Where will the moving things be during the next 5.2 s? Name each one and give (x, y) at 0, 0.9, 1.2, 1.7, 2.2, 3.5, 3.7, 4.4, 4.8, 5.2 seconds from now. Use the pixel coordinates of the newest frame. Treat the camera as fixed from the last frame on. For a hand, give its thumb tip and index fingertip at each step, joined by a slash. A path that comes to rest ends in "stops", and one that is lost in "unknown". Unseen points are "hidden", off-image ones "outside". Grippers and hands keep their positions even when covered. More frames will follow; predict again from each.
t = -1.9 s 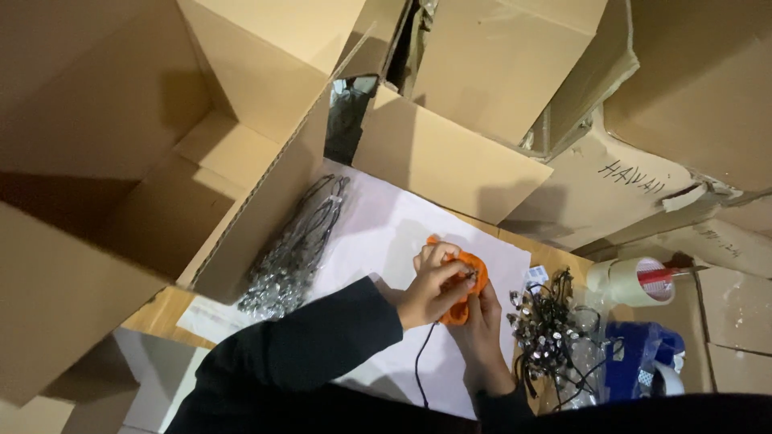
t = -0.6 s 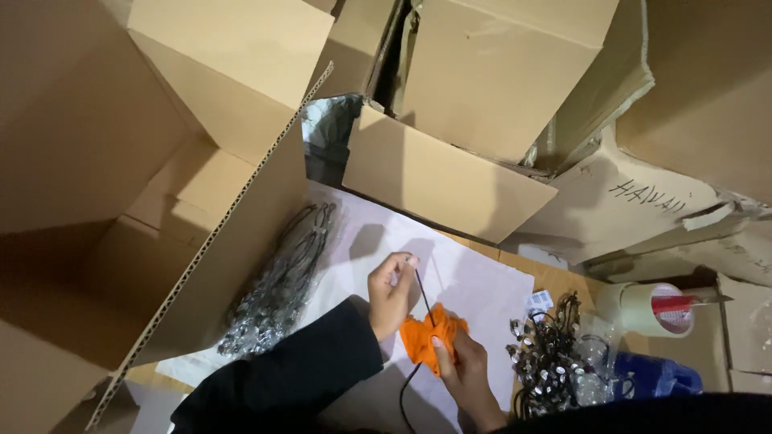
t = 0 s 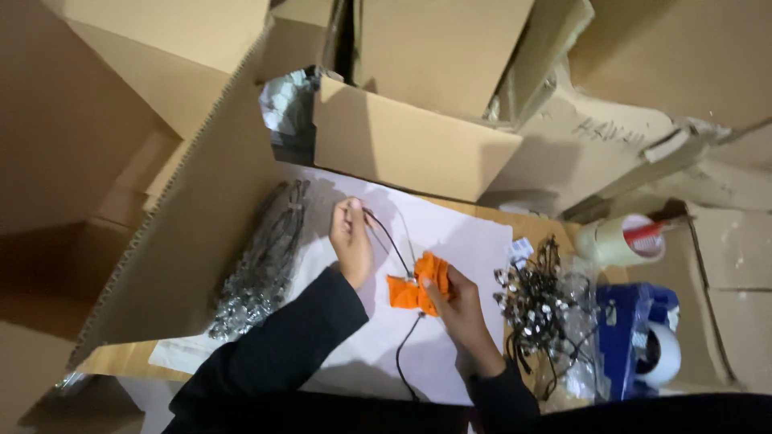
orange cloth: (422, 286) (447, 262) (443, 263) (443, 271) (480, 256) (447, 277) (445, 275) (450, 277) (449, 281) (439, 282)
black cord necklace with beads: (413, 280) (437, 309) (437, 297) (438, 292) (456, 293) (444, 304) (445, 305) (448, 290) (450, 291) (441, 309)
left hand: (354, 205)/(362, 206) (400, 226)/(411, 230) (387, 223)/(400, 227) (392, 220)/(397, 222) (450, 268)/(442, 274) (441, 259)/(442, 269) (432, 248)/(435, 261) (428, 244)/(431, 257) (433, 248)/(434, 262) (436, 252)/(435, 263)
right hand: (424, 277)/(421, 271) (436, 276)/(443, 258) (436, 276)/(438, 280) (444, 269)/(449, 299) (509, 264)/(488, 265) (450, 269)/(446, 292) (441, 265)/(442, 285) (462, 261)/(453, 282) (473, 264)/(452, 268) (443, 271)/(444, 294)

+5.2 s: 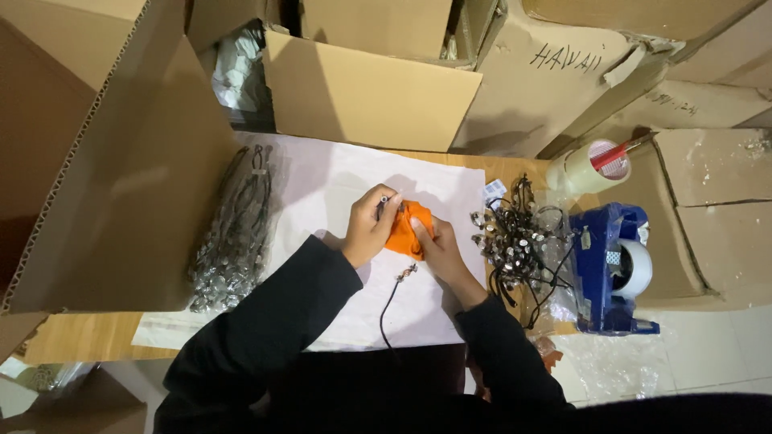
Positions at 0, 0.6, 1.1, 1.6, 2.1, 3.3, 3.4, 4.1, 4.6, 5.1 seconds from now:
orange cloth: (409, 229) (416, 221) (428, 221) (415, 227) (406, 242) (414, 231) (415, 230) (411, 221) (417, 226) (410, 235)
black cord necklace with beads: (413, 253) (414, 250) (425, 234) (411, 252) (409, 256) (404, 221) (405, 221) (396, 216) (403, 216) (399, 211)
left hand: (398, 195)/(399, 207) (414, 207)/(412, 215) (413, 208)/(412, 214) (411, 209)/(409, 214) (395, 194)/(394, 202) (376, 181)/(386, 191) (378, 183)/(388, 193) (400, 211)/(384, 192) (401, 200)/(377, 185) (405, 203)/(383, 188)
right hand: (411, 217)/(415, 240) (424, 217)/(421, 228) (453, 202)/(432, 202) (417, 220)/(416, 234) (408, 219)/(406, 237) (409, 216)/(413, 227) (416, 212)/(415, 226) (410, 220)/(414, 200) (429, 205)/(428, 197) (414, 209)/(411, 221)

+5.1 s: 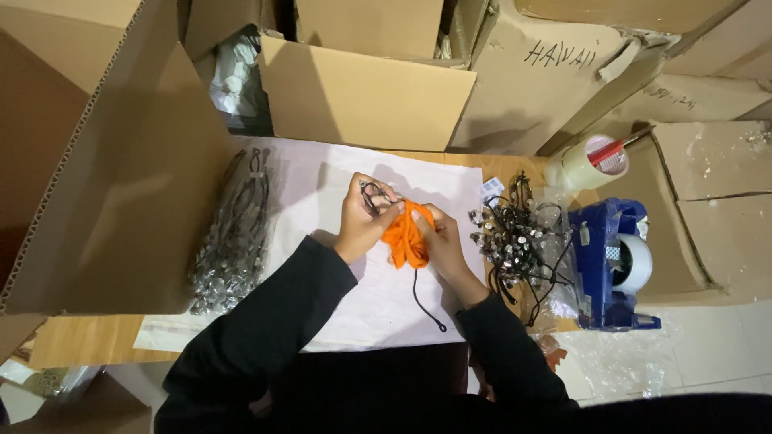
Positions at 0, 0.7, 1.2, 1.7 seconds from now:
left hand: (402, 203)/(380, 189) (404, 211)/(390, 198) (407, 210)/(392, 200) (398, 204)/(386, 197)
right hand: (410, 209)/(408, 221) (414, 213)/(413, 214) (424, 207)/(419, 215) (421, 212)/(424, 208)

